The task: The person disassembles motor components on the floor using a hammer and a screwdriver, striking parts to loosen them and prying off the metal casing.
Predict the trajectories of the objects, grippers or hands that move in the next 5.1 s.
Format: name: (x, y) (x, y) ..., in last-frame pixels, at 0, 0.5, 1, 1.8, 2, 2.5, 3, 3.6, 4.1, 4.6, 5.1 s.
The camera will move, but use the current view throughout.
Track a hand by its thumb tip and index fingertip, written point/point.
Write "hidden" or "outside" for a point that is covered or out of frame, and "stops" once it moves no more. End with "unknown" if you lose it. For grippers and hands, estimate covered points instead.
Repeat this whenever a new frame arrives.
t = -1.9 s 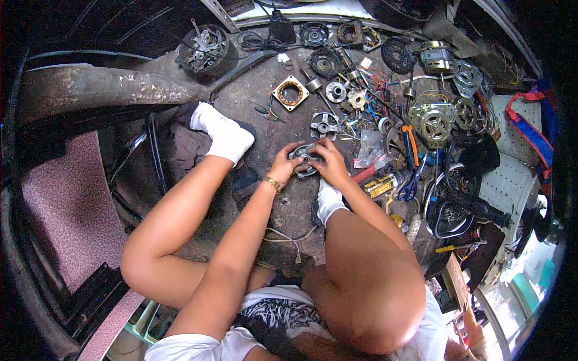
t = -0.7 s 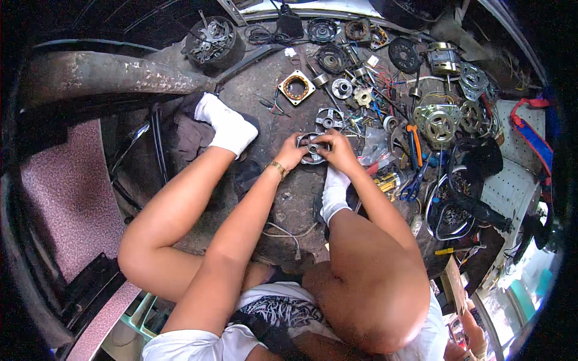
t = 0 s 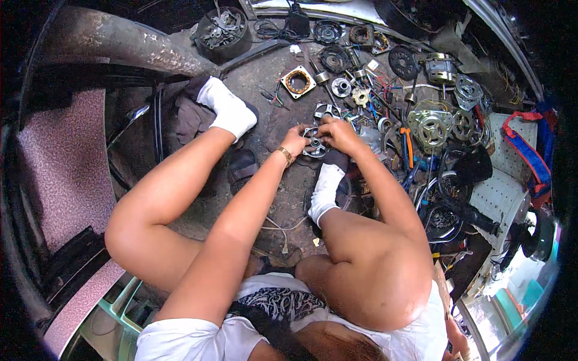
claw hammer: (392, 149) (392, 149) (392, 149) (392, 149) (392, 149) (392, 149) (392, 149) (392, 149) (418, 142) (451, 159) (431, 168)
blue-handled screwdriver: (426, 164) (426, 164) (426, 164) (426, 164) (426, 164) (426, 164) (426, 164) (426, 164) (426, 164) (426, 164) (407, 156)
left hand: (312, 141)/(312, 126) (311, 138)/(313, 128) (310, 141)/(311, 129) (312, 140)/(312, 128) (311, 139)/(309, 128) (312, 140)/(312, 128) (316, 136)/(313, 126) (298, 137)/(291, 128) (270, 145)/(264, 135) (267, 145)/(267, 151) (269, 152)/(268, 149)
right hand: (324, 140)/(319, 134) (320, 142)/(316, 135) (322, 139)/(329, 129) (321, 141)/(325, 134) (319, 141)/(324, 137) (314, 142)/(320, 136) (324, 137)/(329, 131) (398, 160)/(402, 146) (410, 145)/(418, 135) (443, 166)/(450, 157) (426, 171)/(434, 165)

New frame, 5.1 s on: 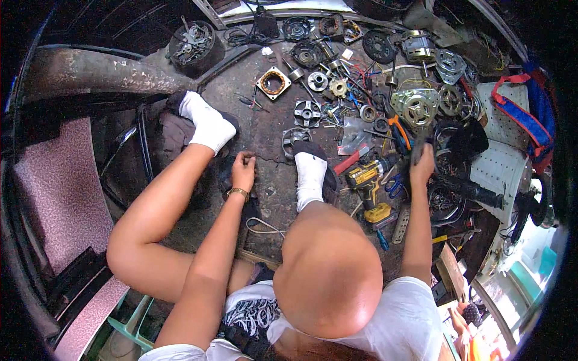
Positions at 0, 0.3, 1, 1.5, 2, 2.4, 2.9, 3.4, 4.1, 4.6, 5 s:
claw hammer: (420, 147) (368, 139) (402, 154) (368, 163) (370, 182) (377, 198) (371, 191) (375, 183) (381, 172) (384, 171) (386, 170)
blue-handled screwdriver: (395, 139) (378, 135) (329, 127) (250, 88) (252, 123) (262, 125) (254, 117) (372, 154) (378, 147) stops
left hand: (254, 157)/(252, 155) (259, 160)/(258, 157) (319, 136)/(339, 131) (259, 111)/(250, 86) (274, 131)/(267, 107) (265, 133)/(264, 123) (268, 128)/(256, 112) (357, 168)/(363, 150) (358, 157)/(360, 137) stops
right hand: (417, 151)/(424, 144) (379, 139)/(378, 130) (388, 133)/(393, 135) (382, 130)/(381, 132) (371, 168)/(374, 167) (366, 192)/(372, 189) (361, 187)/(366, 181) (374, 190)/(375, 186) (380, 175)/(380, 177) (382, 172)/(379, 174) (383, 170)/(382, 174)

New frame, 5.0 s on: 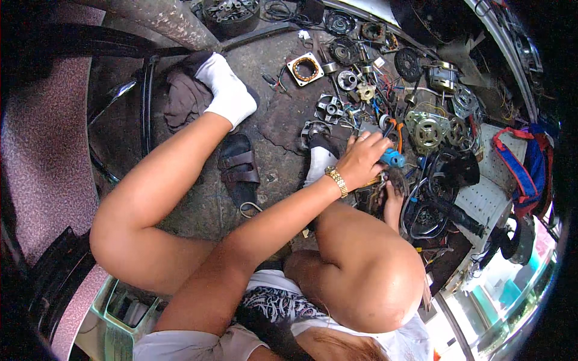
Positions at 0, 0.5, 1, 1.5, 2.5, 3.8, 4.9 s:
claw hammer: (395, 183) (433, 186) (450, 185) (446, 177) (438, 176) (438, 159) (435, 181)
blue-handled screwdriver: (388, 156) (386, 154) (389, 148) (393, 140) (389, 139) (388, 129) (332, 99)
left hand: (379, 164)/(388, 147) (376, 161)/(385, 145) (379, 156)/(388, 140) (387, 149)/(392, 130) (378, 148)/(387, 131) (388, 135)/(386, 120) (349, 112)/(341, 92)
right hand: (389, 181)/(386, 184) (434, 188)/(425, 186) (434, 183)/(431, 177) (451, 179)/(445, 175) (442, 178)/(431, 180) (431, 162)/(438, 151) (440, 180)/(429, 182)

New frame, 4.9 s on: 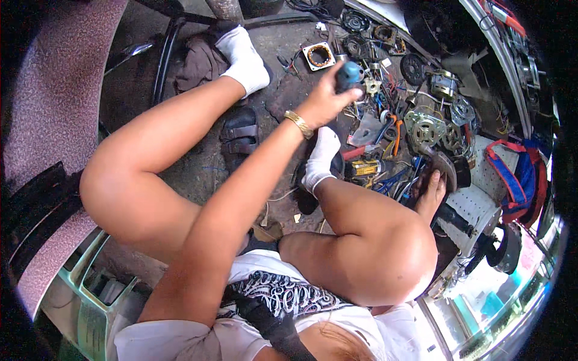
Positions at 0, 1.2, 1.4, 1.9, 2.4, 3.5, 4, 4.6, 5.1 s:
claw hammer: (433, 167) (431, 153) (433, 108) (406, 99) (413, 104) (385, 147) stops
blue-handled screwdriver: (349, 77) (363, 103) (368, 100) (372, 112) (378, 112) (364, 150) stops
left hand: (362, 93)/(356, 75) (353, 115)/(366, 95) (356, 113)/(373, 92) (320, 115)/(315, 101) (324, 115)/(327, 103) (316, 88)/(310, 89) (318, 68)/(309, 53) (332, 158)/(339, 150) (309, 253)/(308, 246)
right hand: (438, 169)/(427, 172) (429, 158)/(423, 153) (397, 117)/(412, 102) (376, 112)/(389, 99) (384, 113)/(396, 101) (400, 177)/(417, 167) (330, 297)/(338, 293) (345, 251)/(352, 246) (340, 257)/(344, 253)

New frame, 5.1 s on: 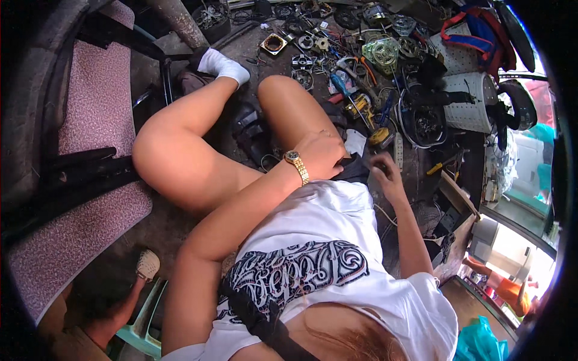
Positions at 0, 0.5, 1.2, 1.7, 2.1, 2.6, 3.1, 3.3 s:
left hand: (339, 167)/(335, 161) (309, 121)/(313, 111) (359, 195)/(354, 188) (384, 195)/(376, 189) (341, 135)/(347, 129) (341, 158)/(344, 151) (335, 143)/(340, 134) (360, 95)/(364, 81)
right hand: (373, 171)/(373, 166) (343, 137)/(348, 133) (376, 216)/(374, 208) (353, 184)/(352, 173) (337, 150)/(335, 137) (343, 173)/(343, 158) (412, 202)/(406, 192) (441, 123)/(414, 96)

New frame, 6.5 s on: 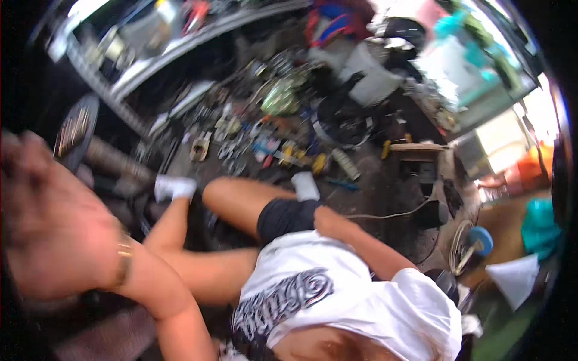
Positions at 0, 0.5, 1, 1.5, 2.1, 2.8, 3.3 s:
left hand: (17, 201)/(16, 150) (328, 193)/(326, 189) (331, 196)/(321, 193) (223, 99)/(227, 93) (225, 172)/(216, 170) (238, 173)/(233, 165) (239, 175)/(235, 166)
right hand: (320, 219)/(316, 216) (315, 226)/(317, 227) (324, 240)/(323, 238) (482, 167)/(482, 161) (322, 145)/(317, 139) (250, 161)/(246, 156) (246, 169)/(244, 165)

